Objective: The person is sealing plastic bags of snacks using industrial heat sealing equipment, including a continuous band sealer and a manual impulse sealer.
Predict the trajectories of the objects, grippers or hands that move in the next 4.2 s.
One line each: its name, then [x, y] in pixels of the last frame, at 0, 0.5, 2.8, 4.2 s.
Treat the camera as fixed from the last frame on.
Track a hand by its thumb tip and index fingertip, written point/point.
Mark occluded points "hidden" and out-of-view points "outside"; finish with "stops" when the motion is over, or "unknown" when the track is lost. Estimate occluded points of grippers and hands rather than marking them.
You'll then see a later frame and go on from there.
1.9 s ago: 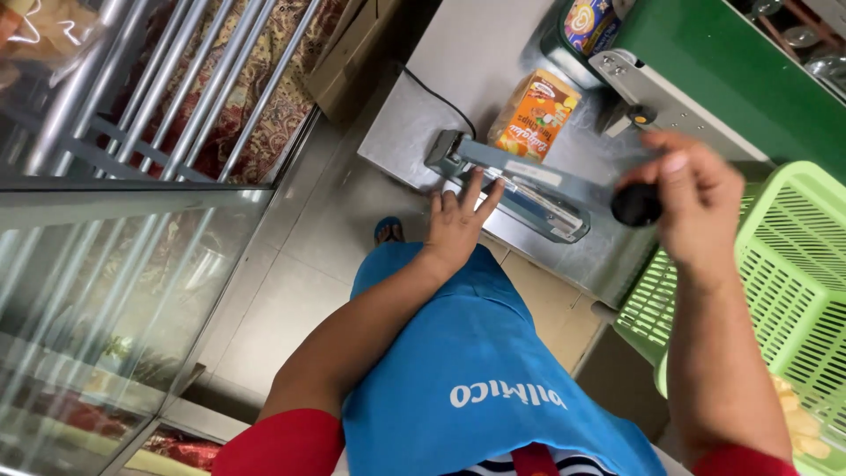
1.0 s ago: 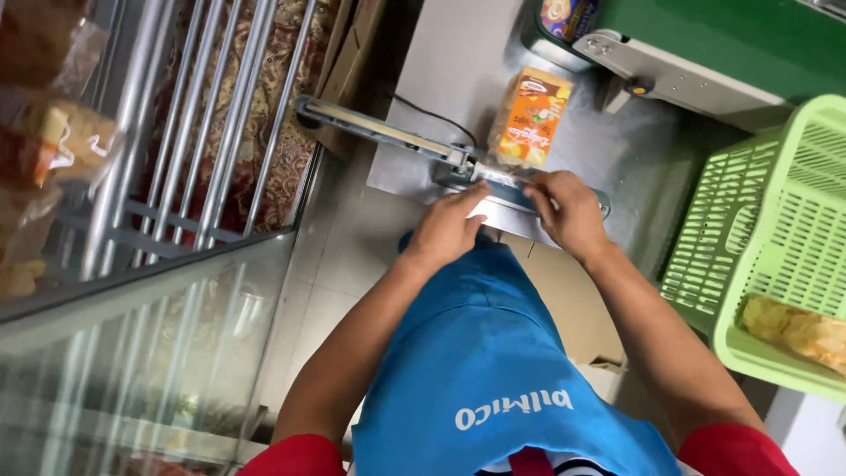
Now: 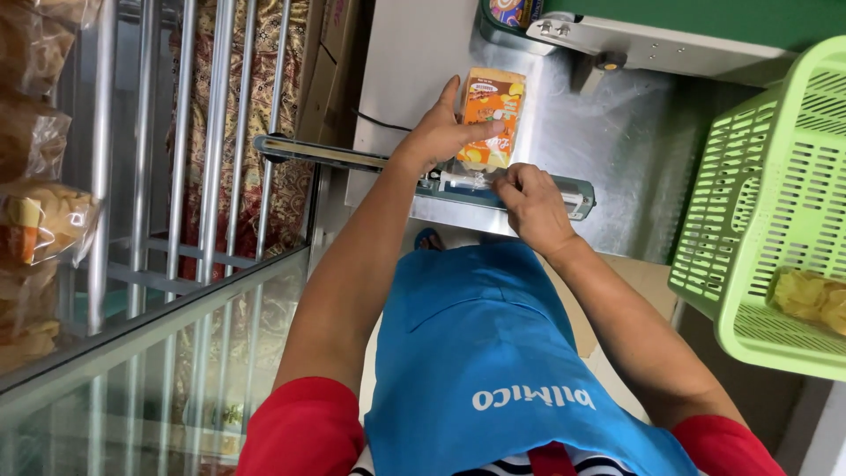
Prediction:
chip bag with orange label: [812, 299] [812, 299] [812, 299] outside
right hand: [506, 192]/[497, 180] [504, 182]/[495, 177] [725, 244]/[719, 239] [751, 2]/outside

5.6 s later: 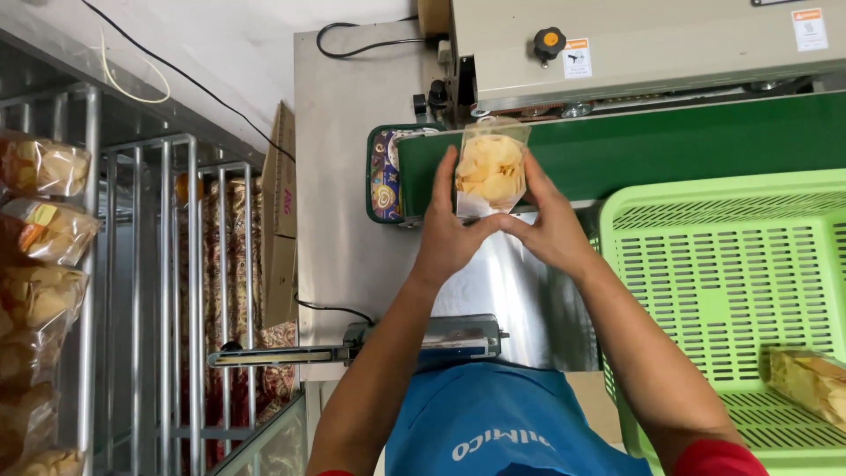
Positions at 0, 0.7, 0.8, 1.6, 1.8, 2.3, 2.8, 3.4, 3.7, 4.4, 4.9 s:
chip bag with orange label: [490, 169] [493, 170] [497, 158] [496, 193] [495, 199] [501, 196] [504, 198] [512, 224] [508, 281] [406, 298] [384, 310]
left hand: [516, 225]/[450, 150] [492, 183]/[487, 175] [493, 179]/[483, 167] [493, 195]/[483, 197] [502, 195]/[491, 183] [497, 173]/[492, 164] [496, 173]/[492, 165] [496, 194]/[492, 188] [492, 245]/[490, 234] [409, 314]/[407, 319] [394, 332]/[392, 332]
right hand: [496, 217]/[525, 147] [509, 182]/[508, 163] [509, 176]/[514, 154] [505, 194]/[508, 184] [504, 193]/[507, 182] [508, 176]/[510, 159] [522, 168]/[517, 163] [528, 187]/[523, 192] [525, 239]/[518, 238] [435, 316]/[430, 320] [417, 335]/[411, 337]

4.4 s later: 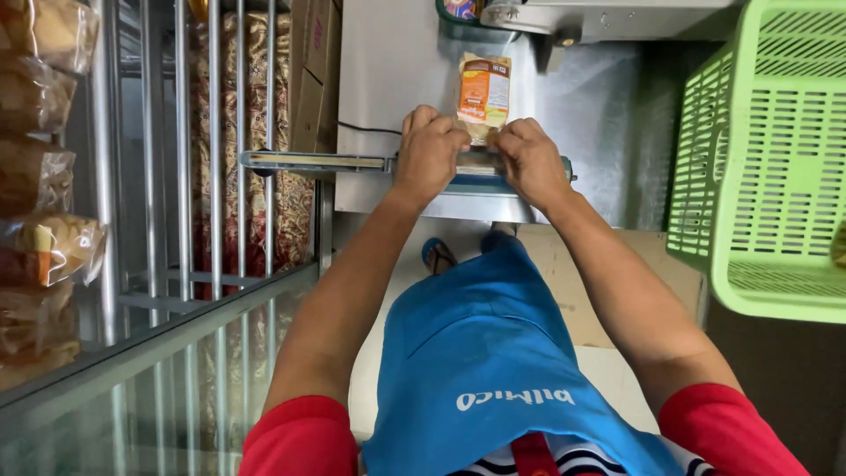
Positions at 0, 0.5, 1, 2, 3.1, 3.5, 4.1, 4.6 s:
impulse sealer lever arm with black knob: [317, 161] [317, 161] [317, 161] [317, 161] [457, 164] [489, 169] stops
chip bag with orange label: [484, 95] [459, 108] stops
left hand: [470, 140]/[464, 148] [448, 161]/[444, 165] [440, 178]/[441, 179] [445, 208]/[452, 178] stops
right hand: [500, 144]/[493, 149] [475, 166]/[467, 169] [469, 177]/[465, 177] [467, 188]/[463, 182] [559, 121]/[532, 140] [542, 132]/[553, 146] stops

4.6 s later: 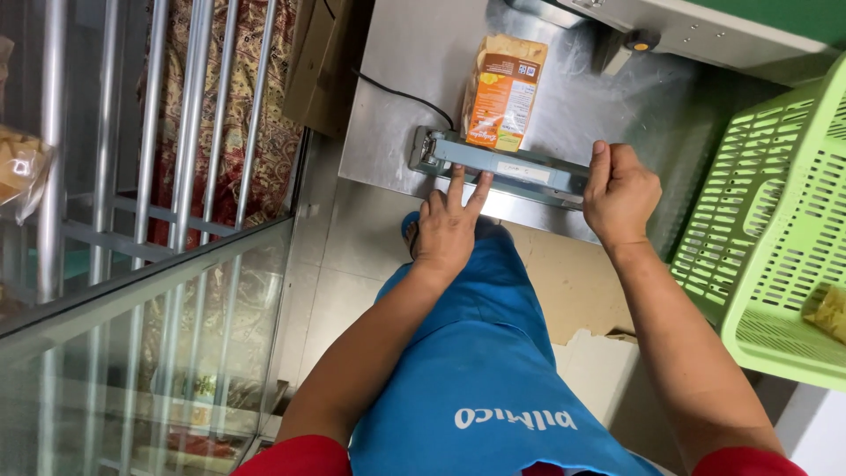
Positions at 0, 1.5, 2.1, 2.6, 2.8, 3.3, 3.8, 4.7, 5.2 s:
impulse sealer lever arm with black knob: [521, 169] [517, 162] [324, 122] [341, 131] stops
chip bag with orange label: [504, 94] [506, 85] [507, 93] [506, 99] [508, 100] [507, 97] [490, 42] outside hidden
left hand: [462, 206]/[489, 174] [459, 208]/[489, 169] [464, 222]/[478, 198] [511, 121]/[472, 45] [519, 121]/[471, 46] [518, 115]/[490, 73] [506, 81]/outside outside unknown
right hand: [600, 146]/[599, 165] [682, 150]/[646, 88] [375, 162]/[363, 134] [498, 181]/[501, 168] [513, 182]/[502, 168] [517, 173]/[503, 160] [517, 169]/[545, 120] [516, 248]/[518, 247] [556, 252]/[555, 244]

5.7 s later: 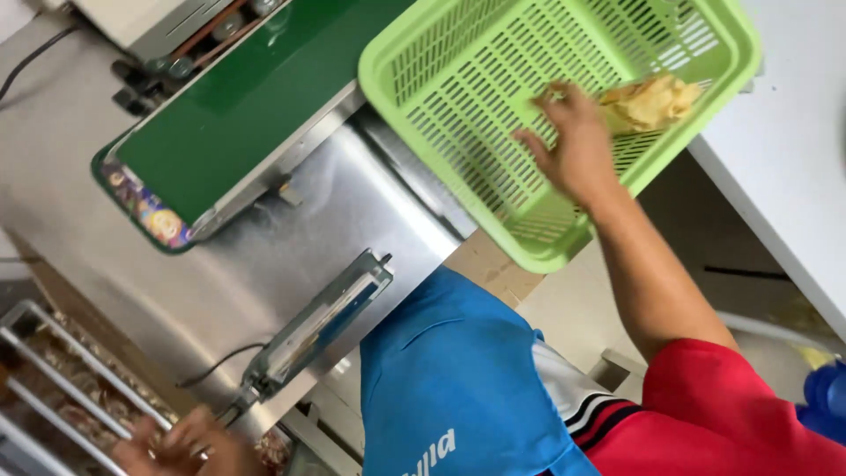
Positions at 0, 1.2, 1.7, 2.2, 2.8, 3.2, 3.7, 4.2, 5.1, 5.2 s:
chip bag with orange label: [648, 104] [245, 97] [235, 82] [244, 87] [214, 96] [231, 102] [226, 107] [218, 98] [211, 87] [211, 96]
left hand: [152, 423]/[166, 417] [241, 146]/[109, 96] [226, 129]/[98, 105] [243, 126]/[86, 98] [232, 136]/[59, 103] [249, 136]/[90, 101] [237, 137]/[63, 81] [215, 121]/[28, 63] [122, 95]/[114, 92] [118, 107]/[102, 107]
right hand: [513, 130]/[529, 102] [220, 68]/[199, 1] [242, 177]/[185, 71] [220, 158]/[172, 43] [198, 149]/[144, 10] [223, 169]/[166, 78] [232, 153]/[182, 30] [204, 164]/[142, 41] [170, 108]/[181, 80] [178, 117]/[184, 81]

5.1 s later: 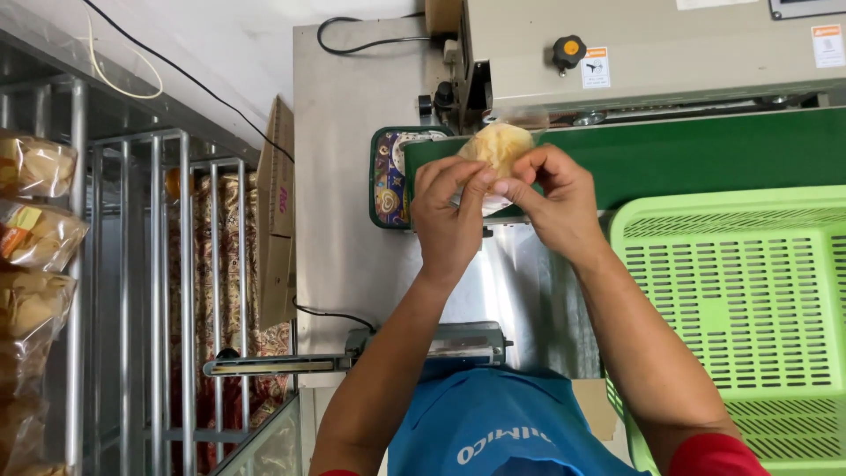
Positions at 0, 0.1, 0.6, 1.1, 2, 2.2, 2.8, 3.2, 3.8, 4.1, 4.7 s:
chip bag with orange label: [497, 159] [492, 164] [484, 174] [495, 193] [496, 204] [499, 198] [502, 198] [502, 197] [494, 190] [499, 194] [510, 182]
left hand: [492, 172]/[486, 164] [486, 178]/[472, 167] [488, 199]/[477, 192] [497, 219]/[486, 216] [491, 184]/[481, 164] [489, 175]/[483, 158] [492, 168]/[466, 149] [496, 180]/[487, 179] [483, 194]/[476, 194] [484, 192]/[485, 198] [503, 178]/[495, 175]
right hand: [496, 183]/[517, 172] [494, 190]/[517, 173] [498, 196]/[507, 191] [509, 210]/[514, 202] [508, 203]/[515, 192] [509, 193]/[518, 181] [507, 176]/[515, 169] [505, 178]/[514, 170] [504, 181]/[514, 171] [508, 183]/[519, 175] [517, 180]/[527, 168]

